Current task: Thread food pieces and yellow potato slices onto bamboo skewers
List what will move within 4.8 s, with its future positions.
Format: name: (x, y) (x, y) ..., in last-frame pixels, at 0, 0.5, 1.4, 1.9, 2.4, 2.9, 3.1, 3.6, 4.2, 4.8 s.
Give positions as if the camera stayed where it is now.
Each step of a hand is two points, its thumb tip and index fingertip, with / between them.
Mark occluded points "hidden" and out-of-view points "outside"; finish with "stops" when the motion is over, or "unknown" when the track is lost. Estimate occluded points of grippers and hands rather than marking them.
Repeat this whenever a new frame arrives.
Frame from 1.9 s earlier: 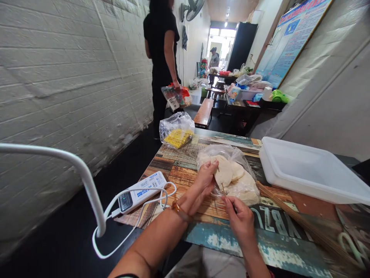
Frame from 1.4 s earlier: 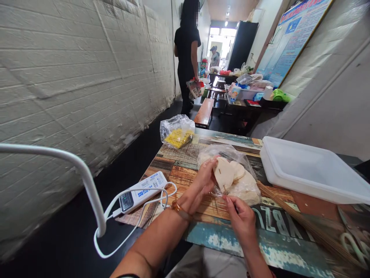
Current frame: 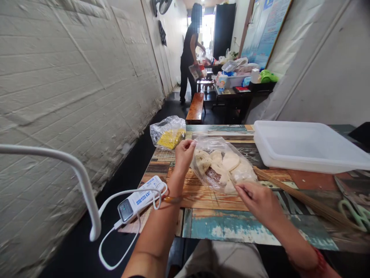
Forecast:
bundle of bamboo skewers: (306, 201) (306, 201) (306, 201) (299, 191) (316, 179) (300, 180) (299, 177) (302, 186) (298, 188) (292, 188)
left hand: (195, 142)/(196, 144) (195, 145)/(195, 147) (208, 156)/(210, 146) (256, 177)/(259, 177) (250, 175)/(248, 176) (262, 199)/(254, 194) (257, 195)/(252, 194) (256, 197)/(252, 193) (247, 191)/(248, 198) (250, 192)/(244, 197)
right hand: (238, 187)/(238, 194) (208, 174)/(208, 178) (264, 180)/(258, 176) (279, 182)/(277, 179) (312, 167)/(301, 165) (309, 161)/(308, 167) (305, 162)/(306, 170) (296, 174)/(297, 180) (294, 177)/(293, 182) (291, 176)/(289, 182)

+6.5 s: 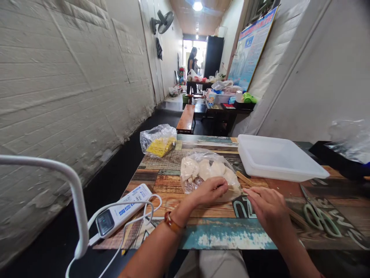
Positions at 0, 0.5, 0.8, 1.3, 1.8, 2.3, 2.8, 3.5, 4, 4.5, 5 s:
single bamboo skewer: (246, 190) (244, 207) (241, 209) (243, 212) (240, 207) (236, 202) (237, 203) (235, 214) (236, 215) (235, 213) (235, 212)
pale round food slice: hidden (217, 169) (218, 168) (213, 168) (218, 178) (225, 175) (214, 171) stops
left hand: (230, 188)/(225, 196) (213, 174)/(215, 168) (219, 179)/(218, 175) (211, 164)/(210, 167) (211, 165)/(212, 167) (224, 176)/(226, 173) (215, 170)/(213, 167) stops
right hand: (251, 198)/(243, 190) (240, 187)/(233, 182) stops

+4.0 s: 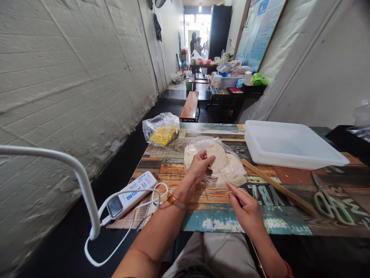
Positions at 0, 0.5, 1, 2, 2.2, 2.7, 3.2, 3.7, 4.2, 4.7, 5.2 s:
single bamboo skewer: (239, 202) (238, 200) (238, 199) (237, 199) (237, 198) (234, 195) (235, 194) (238, 195) (240, 196) (242, 195) (243, 197)
pale round food slice: (216, 158) (217, 158) (217, 157) (217, 157) (218, 157) (217, 158) (221, 161) (226, 164) (229, 166) (232, 167) (231, 169)
left hand: (217, 158)/(216, 153) (218, 158)/(217, 153) (218, 159)/(218, 153) (219, 158)/(217, 153) (220, 159)/(218, 154) (219, 159)/(217, 155) (219, 159)/(216, 156) (224, 163)/(223, 161) (228, 167)/(229, 162) (229, 165)/(227, 166) (227, 163)/(228, 164)
right hand: (230, 194)/(225, 184) (230, 193)/(225, 183) (229, 190)/(224, 181) (230, 192)/(223, 182) (230, 190)/(223, 180) (229, 186)/(222, 177) (230, 188)/(224, 178) (235, 191)/(228, 180) (237, 191)/(231, 181) (238, 190)/(234, 185) (237, 191)/(233, 190)

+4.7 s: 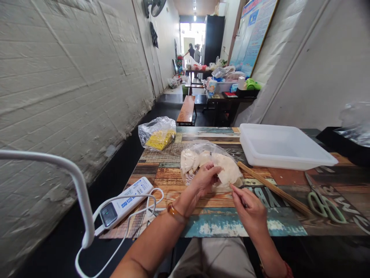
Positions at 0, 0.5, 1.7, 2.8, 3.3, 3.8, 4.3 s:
single bamboo skewer: (239, 198) (240, 201) (236, 195) (237, 209) (237, 208) (234, 199) (233, 199)
left hand: (225, 169)/(223, 169) (223, 167)/(224, 168) (221, 167)/(216, 163) (225, 172)/(223, 169) (221, 167)/(221, 172) (220, 164)/(220, 167) (218, 163)/(218, 166)
right hand: (235, 193)/(230, 188) (234, 194)/(230, 193) (228, 187)/(228, 193) (230, 197)/(228, 195) (229, 197)/(230, 200) (228, 191)/(226, 195) (229, 196)/(224, 187)

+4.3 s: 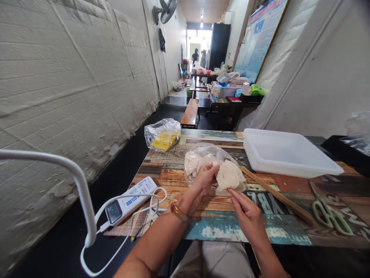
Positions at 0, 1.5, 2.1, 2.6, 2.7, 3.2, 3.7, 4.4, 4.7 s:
single bamboo skewer: (237, 203) (240, 209) (241, 213) (243, 208) (239, 206) (230, 206) (226, 204) stops
pale round food slice: (228, 176) (229, 179) (232, 180) (238, 176) (234, 175) (222, 171) (219, 169) stops
left hand: (223, 166)/(222, 169) (223, 170)/(224, 174) (224, 167)/(229, 170) (227, 168)/(234, 169) (229, 170)/(234, 169) (216, 159)/(221, 161) (216, 159)/(220, 161) stops
right hand: (233, 200)/(227, 190) (236, 201)/(231, 199) (235, 200)/(230, 199) (238, 198)/(233, 195) (234, 196)/(230, 194) (228, 204)/(223, 201) (225, 200)/(220, 200) stops

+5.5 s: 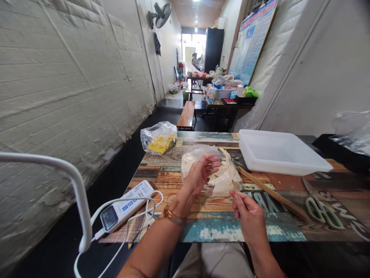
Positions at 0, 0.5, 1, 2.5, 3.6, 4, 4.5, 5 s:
single bamboo skewer: (235, 194) (238, 200) (234, 205) hidden hidden hidden hidden hidden
pale round food slice: (227, 168) (226, 175) (221, 183) hidden hidden hidden hidden hidden
left hand: (205, 155)/(213, 156) (206, 169)/(202, 148) (189, 151)/(188, 153) (203, 162)/(204, 160) (209, 165)/(211, 163) (211, 158)/(210, 161) (215, 168)/(214, 164) (215, 173)/(217, 165)
right hand: (234, 195)/(229, 192) (242, 201)/(236, 200) (234, 207)/(229, 207) (204, 188)/(198, 183) (241, 197)/(234, 195) (240, 198)/(234, 195) (252, 190)/(246, 186) (262, 187)/(260, 183)

